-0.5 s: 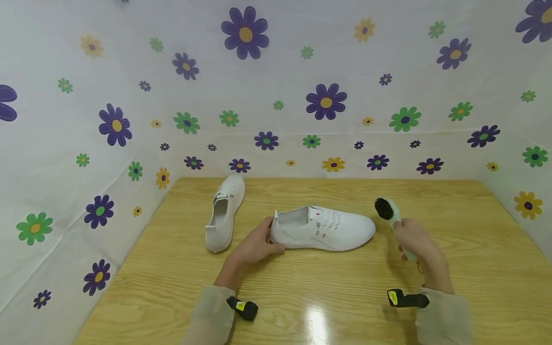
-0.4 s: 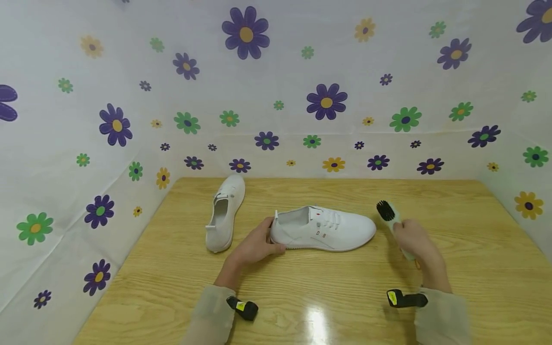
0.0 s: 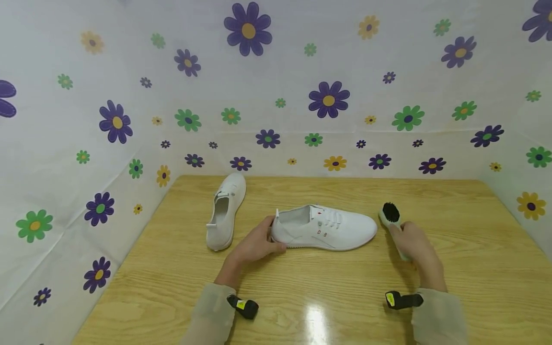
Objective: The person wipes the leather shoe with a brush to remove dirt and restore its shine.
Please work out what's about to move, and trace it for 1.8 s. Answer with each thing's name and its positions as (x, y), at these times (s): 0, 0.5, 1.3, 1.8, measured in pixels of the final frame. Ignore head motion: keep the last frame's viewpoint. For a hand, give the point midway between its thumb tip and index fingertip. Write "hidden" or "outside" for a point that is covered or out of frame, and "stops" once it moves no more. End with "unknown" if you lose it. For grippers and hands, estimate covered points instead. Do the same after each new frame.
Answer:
white leather shoe: (323, 229) (324, 230) (323, 230) (307, 225)
right hand: (379, 226) (377, 238) (356, 228) (324, 220)

